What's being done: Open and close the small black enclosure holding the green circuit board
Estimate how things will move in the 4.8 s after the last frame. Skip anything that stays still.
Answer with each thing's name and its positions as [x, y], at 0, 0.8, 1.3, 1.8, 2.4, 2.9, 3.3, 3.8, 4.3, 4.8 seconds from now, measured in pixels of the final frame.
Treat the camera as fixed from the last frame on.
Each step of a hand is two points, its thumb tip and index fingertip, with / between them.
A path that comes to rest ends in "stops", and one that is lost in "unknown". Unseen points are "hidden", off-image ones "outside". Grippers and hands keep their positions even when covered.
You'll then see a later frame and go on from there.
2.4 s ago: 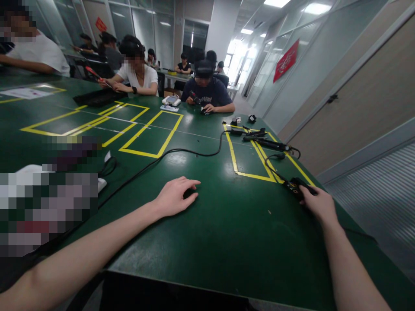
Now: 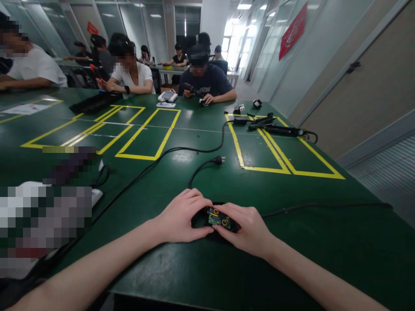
black enclosure base: [220, 227] [215, 227] [208, 211] stops
black enclosure lid: [219, 206] [214, 197] [212, 193] [212, 193] [212, 193] [212, 193] [212, 193] [213, 191] [209, 188] [210, 188]
green circuit board with power cord: [219, 219] [214, 213] [208, 208] [207, 205] [210, 211] stops
left hand: [212, 230]/[213, 209] [201, 210]/[205, 203] [196, 207]/[204, 199] [193, 199]/[193, 197] [198, 192]/[181, 205] [199, 196]/[187, 203] [198, 194]/[188, 202] [200, 192]/[199, 192] [208, 191]/[207, 174] [212, 183]/[207, 184]
right hand: [216, 224]/[209, 210] [218, 219]/[212, 206] [213, 210]/[210, 201] [227, 205]/[224, 201] [229, 201]/[224, 202] [228, 205]/[226, 209] [226, 201]/[234, 214] [223, 196]/[224, 202] [217, 191]/[226, 200] [216, 190]/[217, 185]

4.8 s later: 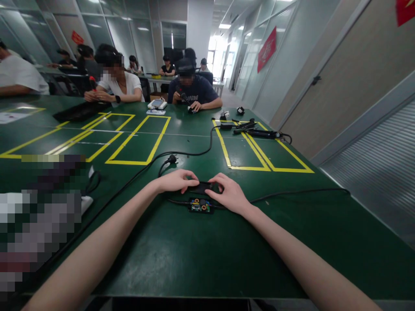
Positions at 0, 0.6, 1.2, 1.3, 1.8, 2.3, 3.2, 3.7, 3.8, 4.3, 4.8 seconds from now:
black enclosure base: [200, 208] [200, 208] [200, 208] [200, 208] [201, 211] [196, 216] [204, 194] [205, 189] [205, 188] [210, 184] [213, 181]
black enclosure lid: [200, 187] [200, 196] [198, 203] [198, 203] [200, 206] [192, 211] [203, 188] [205, 184] [205, 184] [209, 178] [213, 176]
left hand: [203, 184]/[198, 185] [204, 191]/[196, 195] [200, 205]/[195, 201] [200, 205]/[196, 201] [204, 214]/[197, 204] [201, 229]/[194, 214] [211, 213]/[193, 208] [214, 206]/[195, 198] [214, 205]/[197, 197] [214, 197]/[199, 192] [212, 188]/[202, 182]
right hand: [207, 191]/[208, 186] [205, 202]/[205, 195] [208, 209]/[209, 201] [208, 209]/[209, 201] [204, 201]/[202, 203] [199, 205]/[199, 207] [200, 181]/[204, 196] [204, 172]/[208, 189] [206, 170]/[208, 187] [214, 170]/[212, 183] [211, 188]/[212, 175]

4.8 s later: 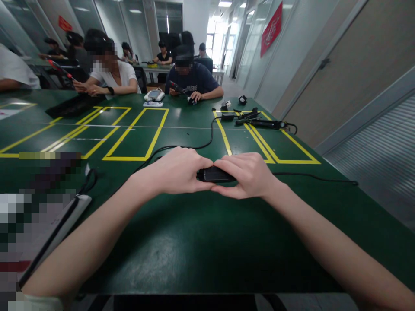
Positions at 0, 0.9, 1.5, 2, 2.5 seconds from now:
black enclosure base: [215, 177] [217, 166] [216, 163] [216, 160] [219, 160]
black enclosure lid: [215, 173] [217, 161] [216, 158] [216, 156] [219, 156]
left hand: [214, 184]/[203, 178] [214, 177]/[212, 162] [216, 173]/[203, 165] [215, 168]/[215, 155] [218, 166]/[215, 156]
right hand: [213, 185]/[214, 171] [218, 171]/[217, 162] [219, 168]/[210, 157] [219, 166]/[211, 154] [219, 167]/[212, 153]

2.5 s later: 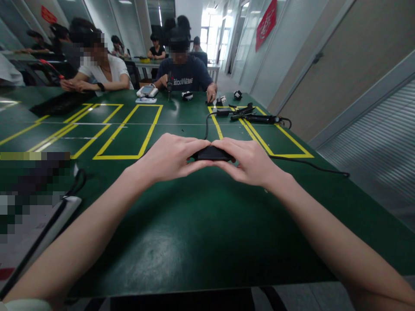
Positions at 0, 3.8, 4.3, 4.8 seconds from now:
black enclosure base: [212, 156] hidden [287, 150] [263, 161]
green circuit board with power cord: hidden hidden [288, 146] [259, 161]
left hand: [212, 163]/[209, 152] [252, 247]/[259, 241] [211, 179]/[213, 177] [211, 178]/[214, 174]

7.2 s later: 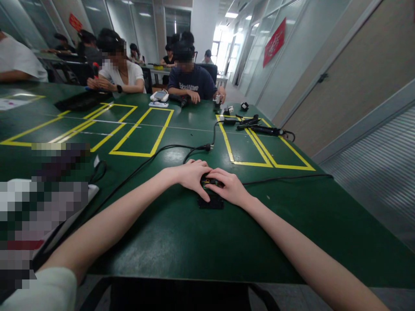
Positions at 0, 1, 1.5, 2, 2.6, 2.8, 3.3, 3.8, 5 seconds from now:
black enclosure base: [211, 202] [211, 202] [211, 202] [211, 202] [208, 195] [208, 193] [208, 193] [208, 193] [206, 190]
black enclosure lid: [209, 177] [209, 173] [209, 173] [209, 173] [209, 173] [209, 173] [209, 173] [199, 172] [205, 182]
green circuit board with power cord: [211, 182] [207, 183] [208, 187] [208, 193] [208, 193] [208, 193] [207, 191] [206, 187] [205, 190]
left hand: [207, 201]/[210, 179] [195, 184]/[206, 178] [192, 187]/[194, 184] [197, 196]/[193, 192] [200, 203]/[194, 191] [195, 195]/[196, 189] [196, 193]/[195, 189] [197, 190]/[202, 167] [196, 193]/[205, 183]
right hand: [206, 186]/[204, 180] [211, 178]/[211, 174] [226, 178]/[241, 188] [224, 186]/[238, 194] [221, 190]/[224, 196] [222, 190]/[226, 196] [219, 187]/[219, 189] [214, 178]/[208, 171] [213, 191]/[217, 191]

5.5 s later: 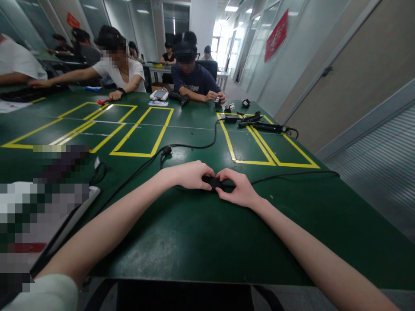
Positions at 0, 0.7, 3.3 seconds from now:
black enclosure base: [213, 186] [214, 188] [310, 171]
right hand: [217, 189]/[219, 185] [217, 184]/[216, 186] [310, 169]/[320, 165]

